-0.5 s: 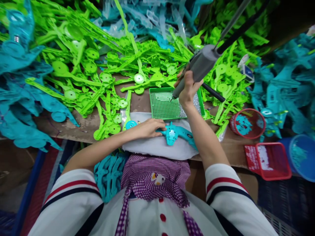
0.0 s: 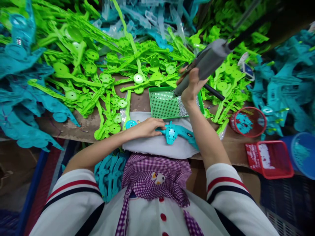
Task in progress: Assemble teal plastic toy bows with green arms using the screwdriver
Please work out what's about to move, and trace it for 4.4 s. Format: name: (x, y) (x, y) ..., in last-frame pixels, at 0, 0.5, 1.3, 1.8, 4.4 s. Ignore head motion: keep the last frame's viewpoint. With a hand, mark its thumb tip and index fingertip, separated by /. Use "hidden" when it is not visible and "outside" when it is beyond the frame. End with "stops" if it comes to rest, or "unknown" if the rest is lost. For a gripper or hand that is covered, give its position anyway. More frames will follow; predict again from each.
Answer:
grey electric screwdriver: (203, 66) (300, 149) (274, 142) (299, 108) outside
right hand: (197, 66)/(186, 71) (306, 152)/(254, 131) (262, 147)/(237, 133) (264, 109)/(222, 100) (296, 171)/(244, 143)

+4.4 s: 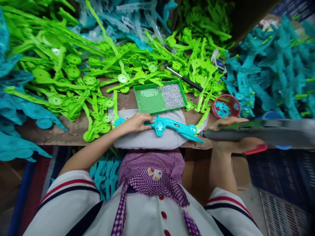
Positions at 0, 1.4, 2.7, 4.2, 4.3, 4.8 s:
grey electric screwdriver: (263, 133) (185, 61) (141, 92) (173, 79) (127, 46) (127, 46)
teal toy bow with green arms: (159, 125) (159, 124) (156, 123) (150, 130) (146, 131) (141, 137)
left hand: (151, 127)/(153, 125) (119, 135)/(121, 128) (115, 132)/(116, 131) (127, 149)/(126, 148) (126, 150)/(126, 149) (131, 157)/(130, 156)
right hand: (248, 132)/(215, 121) (178, 55)/(167, 64) (108, 110)/(113, 110) (145, 101)/(150, 97) (144, 104)/(147, 105) (114, 105)/(122, 113)

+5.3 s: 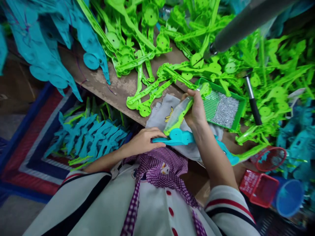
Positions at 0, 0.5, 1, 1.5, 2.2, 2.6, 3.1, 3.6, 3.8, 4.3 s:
grey electric screwdriver: (249, 21) (249, 21) (249, 21) (296, 40) (272, 56) (273, 56) (257, 65) (253, 65) (276, 67) (226, 123)
teal toy bow with green arms: (193, 138) (214, 137) (215, 140) (210, 137) (208, 136) (209, 136) (207, 132) (206, 132) (207, 134) (210, 141)
left hand: (165, 146)/(167, 138) (166, 142)/(162, 140) (167, 133)/(166, 129) (165, 130)/(164, 124) (166, 129)/(164, 124) (166, 127)/(163, 123) (167, 124)/(162, 124) (165, 125)/(163, 123) stops
right hand: (190, 88)/(179, 94) (161, 95)/(167, 93) (187, 87)/(182, 88) (278, 42)/(302, 17) (273, 52)/(257, 46) (278, 47)/(252, 47) (255, 60)/(232, 53) (242, 60)/(228, 52) (293, 67)/(262, 47) (210, 140)/(187, 112)

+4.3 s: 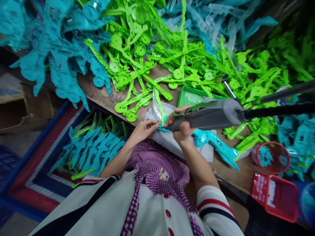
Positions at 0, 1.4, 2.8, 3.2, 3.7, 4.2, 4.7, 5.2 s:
grey electric screwdriver: (207, 117) (232, 74) (230, 112) (210, 115) (234, 74) (229, 75) (260, 125) (230, 115)
teal toy bow with green arms: (199, 137) (197, 133) (210, 137) (204, 134) (197, 133) stops
right hand: (183, 124)/(168, 109) (221, 73)/(204, 77) (213, 115)/(200, 109) (193, 121)/(187, 117) (225, 72)/(210, 74) (219, 74)/(204, 74) (248, 126)/(225, 112) (215, 119)/(205, 115)

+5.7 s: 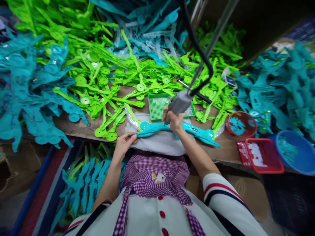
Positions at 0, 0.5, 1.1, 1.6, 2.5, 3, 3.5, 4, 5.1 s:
grey electric screwdriver: (178, 106) (181, 103) (166, 98) (158, 116) (130, 85) (135, 75) (146, 51) stops
teal toy bow with green arms: (172, 128) (186, 129) (186, 129) (186, 129) (178, 130) stops
left hand: (139, 135)/(136, 134) (152, 134)/(137, 112) (171, 107)/(155, 97) (162, 124)/(144, 116) (141, 106)/(132, 99) (145, 104)/(136, 89) (144, 131)/(140, 123) (145, 130)/(141, 123) (137, 136)/(133, 131)
right hand: (166, 111)/(163, 112) (163, 114)/(167, 103) (243, 123)/(239, 119) (229, 122)/(232, 118) (199, 141)/(201, 139) (196, 124)/(195, 124) (194, 127)/(192, 129) (195, 129)/(193, 130) (177, 130)/(174, 130)

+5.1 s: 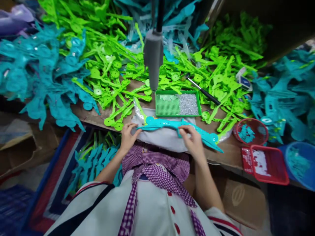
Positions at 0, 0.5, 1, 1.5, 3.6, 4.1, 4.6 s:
teal toy bow with green arms: (181, 127) (181, 127) (182, 133) (170, 124) (174, 123) (173, 122) (170, 123)
left hand: (141, 129)/(138, 124) (137, 130)/(136, 130) (140, 127)/(136, 128) (120, 115)/(116, 118) unknown
right hand: (179, 128)/(177, 127) (147, 103)/(144, 105) (143, 132)/(147, 122) (169, 135)/(169, 125) (185, 128)/(188, 123) (180, 126)/(186, 123) (178, 126)/(179, 120)

